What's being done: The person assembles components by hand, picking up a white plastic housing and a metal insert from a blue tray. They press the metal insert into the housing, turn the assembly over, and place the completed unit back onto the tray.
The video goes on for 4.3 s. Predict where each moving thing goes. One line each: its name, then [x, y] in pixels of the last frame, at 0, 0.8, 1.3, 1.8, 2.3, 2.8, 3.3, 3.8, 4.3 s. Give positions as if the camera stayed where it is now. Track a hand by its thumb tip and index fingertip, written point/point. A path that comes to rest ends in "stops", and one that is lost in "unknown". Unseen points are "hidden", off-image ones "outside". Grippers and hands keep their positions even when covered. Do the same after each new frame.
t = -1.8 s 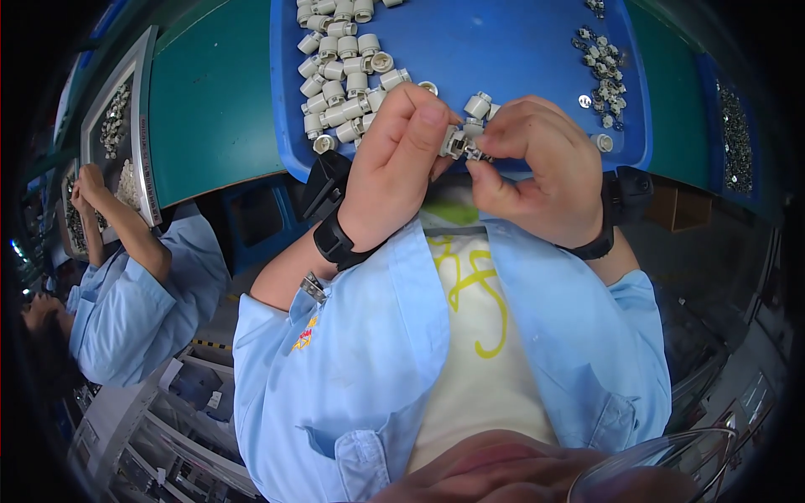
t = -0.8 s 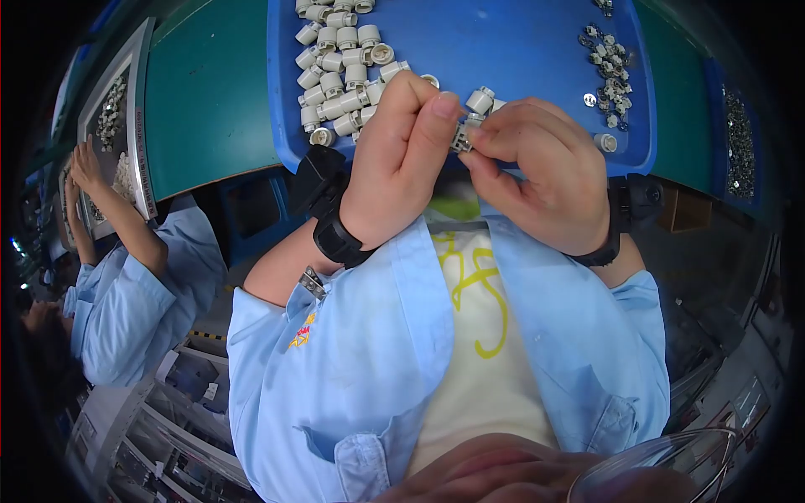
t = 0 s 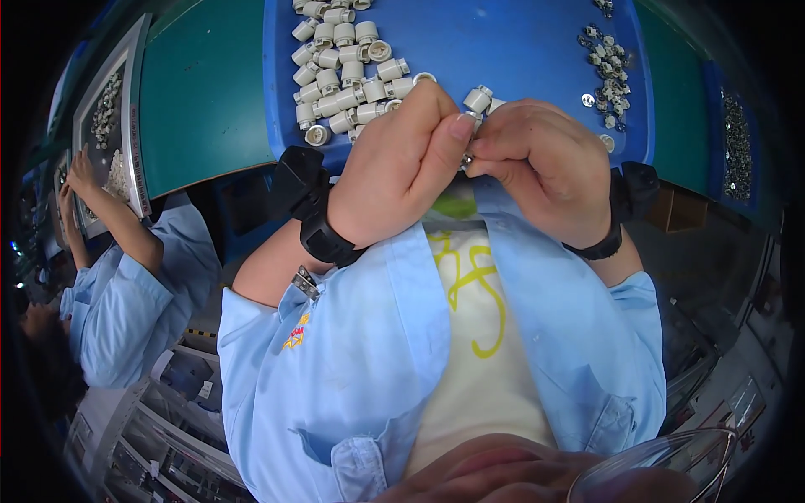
white socket housing with metal insert: [465, 158] [453, 133] [447, 112] [439, 114] [453, 120] [678, 170] [654, 180] stops
left hand: [468, 125]/[447, 128] [445, 100]/[444, 110] [426, 99]/[431, 89] [453, 155]/[437, 79] [455, 132]/[457, 73] [462, 148]/[481, 124] [447, 143]/[460, 131] [441, 148]/[450, 139] [435, 153]/[441, 143]
right hand: [479, 165]/[490, 154] [462, 166]/[470, 127] [465, 140]/[460, 102] [467, 124]/[461, 104] [457, 158]/[455, 79] [673, 185]/[676, 143] [655, 185]/[659, 183] [650, 184]/[655, 186] [648, 181]/[653, 187]

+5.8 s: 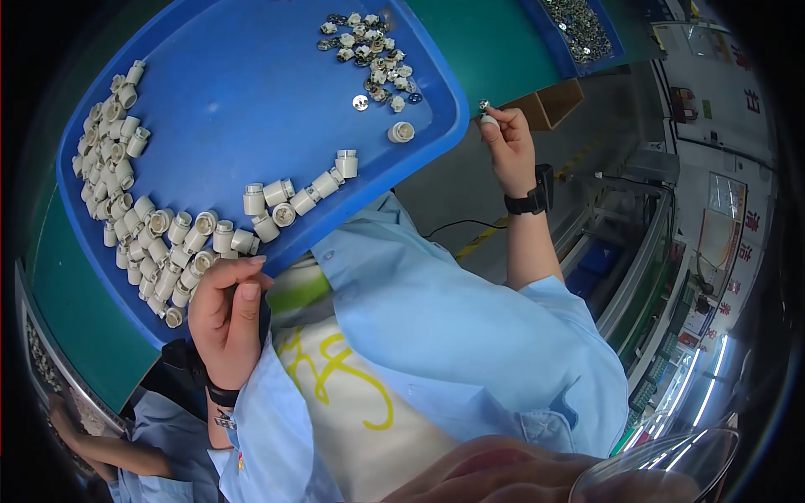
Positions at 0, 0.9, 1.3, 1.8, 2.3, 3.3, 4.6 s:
white socket housing with metal insert: [488, 119] [484, 122] [482, 125] [481, 126] [485, 119] [452, 187] [289, 272]
left hand: [254, 282]/[255, 264] [236, 290]/[239, 276] [232, 292]/[235, 278] [234, 290]/[237, 276] [242, 287]/[250, 274] [261, 285]/[267, 267] [263, 291]/[245, 247]
right hand: [486, 125]/[486, 113] [475, 132]/[481, 122] [472, 133]/[479, 125] [473, 134]/[480, 124] [477, 126]/[485, 118] [534, 204]/[437, 144] [338, 328]/[279, 231]

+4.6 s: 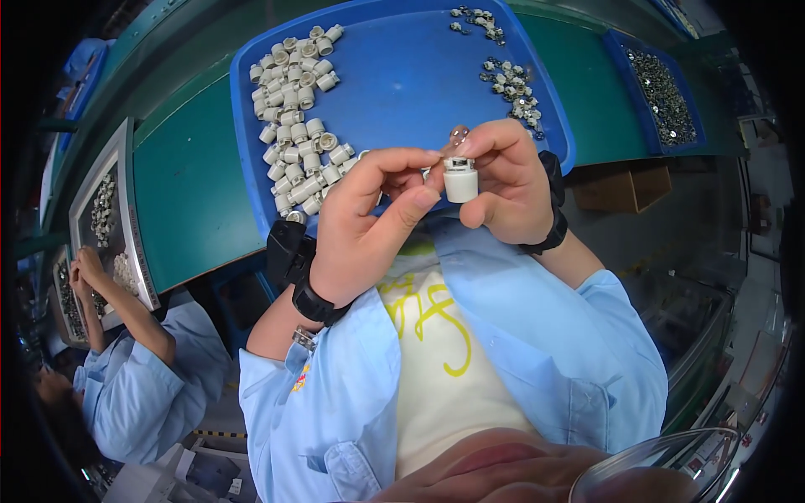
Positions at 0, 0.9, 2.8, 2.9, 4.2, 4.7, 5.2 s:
white socket housing with metal insert: [460, 179] [441, 184] [594, 125] [597, 127] [580, 171] [580, 174] [599, 164]
left hand: [428, 192]/[429, 160] [425, 193]/[418, 167] [399, 189]/[400, 175] [398, 190]/[399, 176] [382, 197]/[388, 190] [370, 188]/[379, 184] [379, 184]/[387, 178]
right hand: [474, 232]/[465, 152] [463, 223]/[438, 149] [584, 133]/[583, 123] [592, 133]/[593, 127] [580, 180]/[585, 165] [577, 182]/[584, 167] [608, 163]/[599, 164]

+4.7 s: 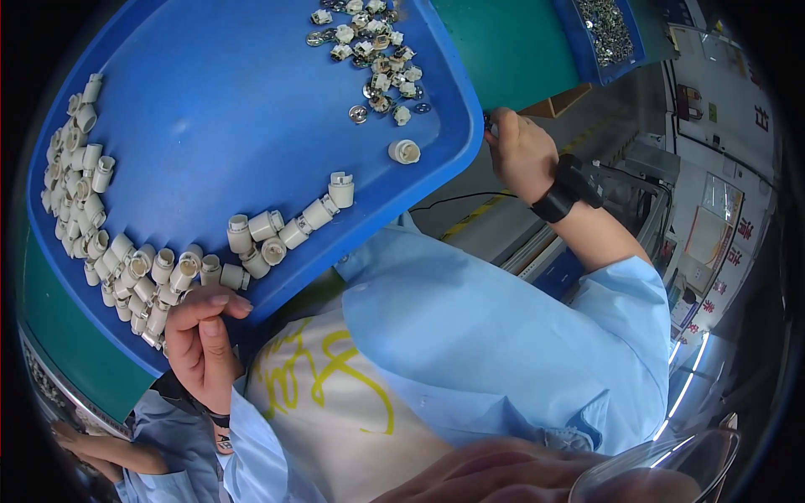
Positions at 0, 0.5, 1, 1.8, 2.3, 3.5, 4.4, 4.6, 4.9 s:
white socket housing with metal insert: [489, 123] [519, 117] [511, 222] [295, 257] [268, 322] [233, 333] [209, 326] [210, 338] [218, 346]
left hand: [211, 320]/[218, 301] [218, 300]/[223, 280] [232, 294]/[237, 276] [243, 352]/[251, 329] [244, 367]/[252, 343] [232, 354]/[191, 322] [234, 352]/[190, 314] [224, 364]/[190, 324] [207, 366]/[198, 327]
right hand: [486, 133]/[495, 116] [533, 117]/[519, 116] [563, 163]/[505, 234] [403, 221]/[262, 229] [354, 360]/[237, 263] [228, 258]/[207, 355] [221, 293]/[190, 311] [224, 319]/[205, 331] [232, 339]/[218, 333]

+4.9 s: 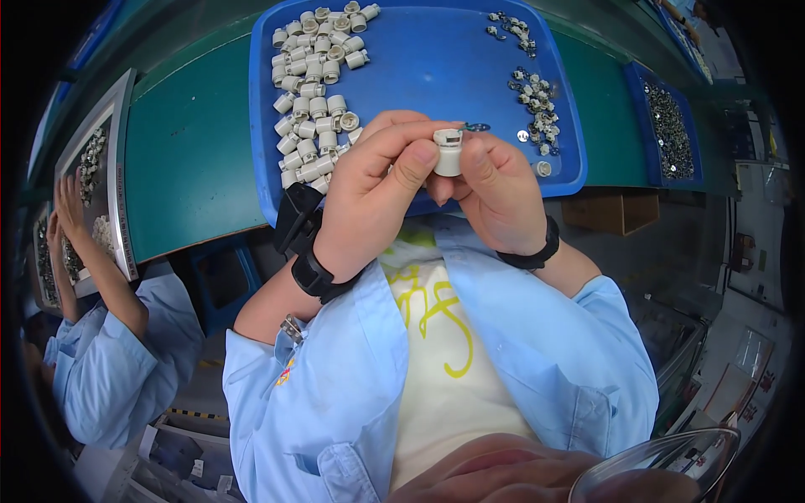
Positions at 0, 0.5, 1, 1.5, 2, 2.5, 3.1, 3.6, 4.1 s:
white socket housing with metal insert: [448, 151] [447, 149] [481, 179] [592, 189] [587, 192] [587, 194] [591, 193] [584, 184] [584, 188]
left hand: [434, 152]/[452, 130] [455, 179]/[445, 124] [463, 193]/[474, 154] [407, 165]/[417, 154] [400, 166]/[407, 158] [395, 170]/[400, 164] [400, 167]/[404, 161] [415, 173]/[420, 168] [407, 173]/[415, 171]
right hand: [481, 139]/[431, 160] [482, 130]/[432, 155] [504, 177]/[474, 154] [593, 190]/[599, 186] [586, 192]/[593, 190] [583, 194]/[588, 194] [592, 192]/[591, 192] [588, 182]/[593, 186] [589, 184]/[592, 189]

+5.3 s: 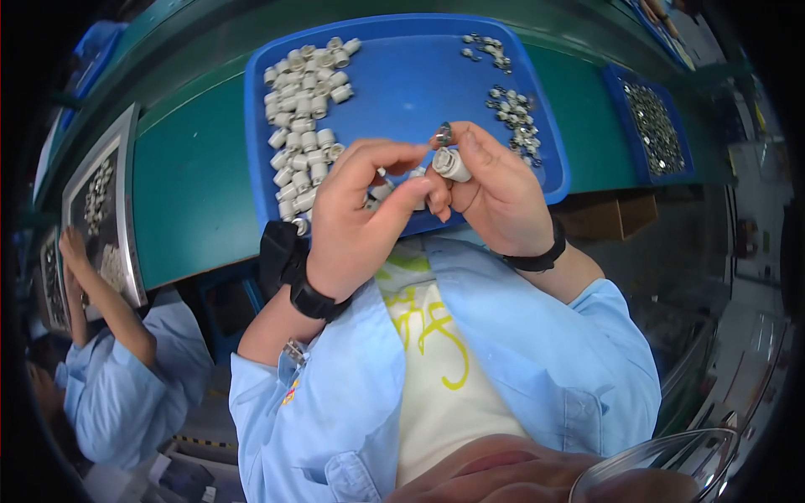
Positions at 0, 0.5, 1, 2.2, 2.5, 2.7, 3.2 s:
white socket housing with metal insert: [452, 163] [409, 156] [399, 153] [234, 2] outside [238, 3] [238, 3]
left hand: [419, 184]/[420, 158] [408, 175]/[402, 135] [385, 161]/[386, 125] [244, 3]/outside [256, 4]/outside [242, 5]/outside [268, 99]/[272, 88]
right hand: [477, 131]/[435, 140] [427, 138]/[390, 123] [402, 166]/[386, 113] [476, 126]/[473, 137] [477, 131]/[474, 138] [476, 131]/[470, 135] [528, 114]/[533, 79]

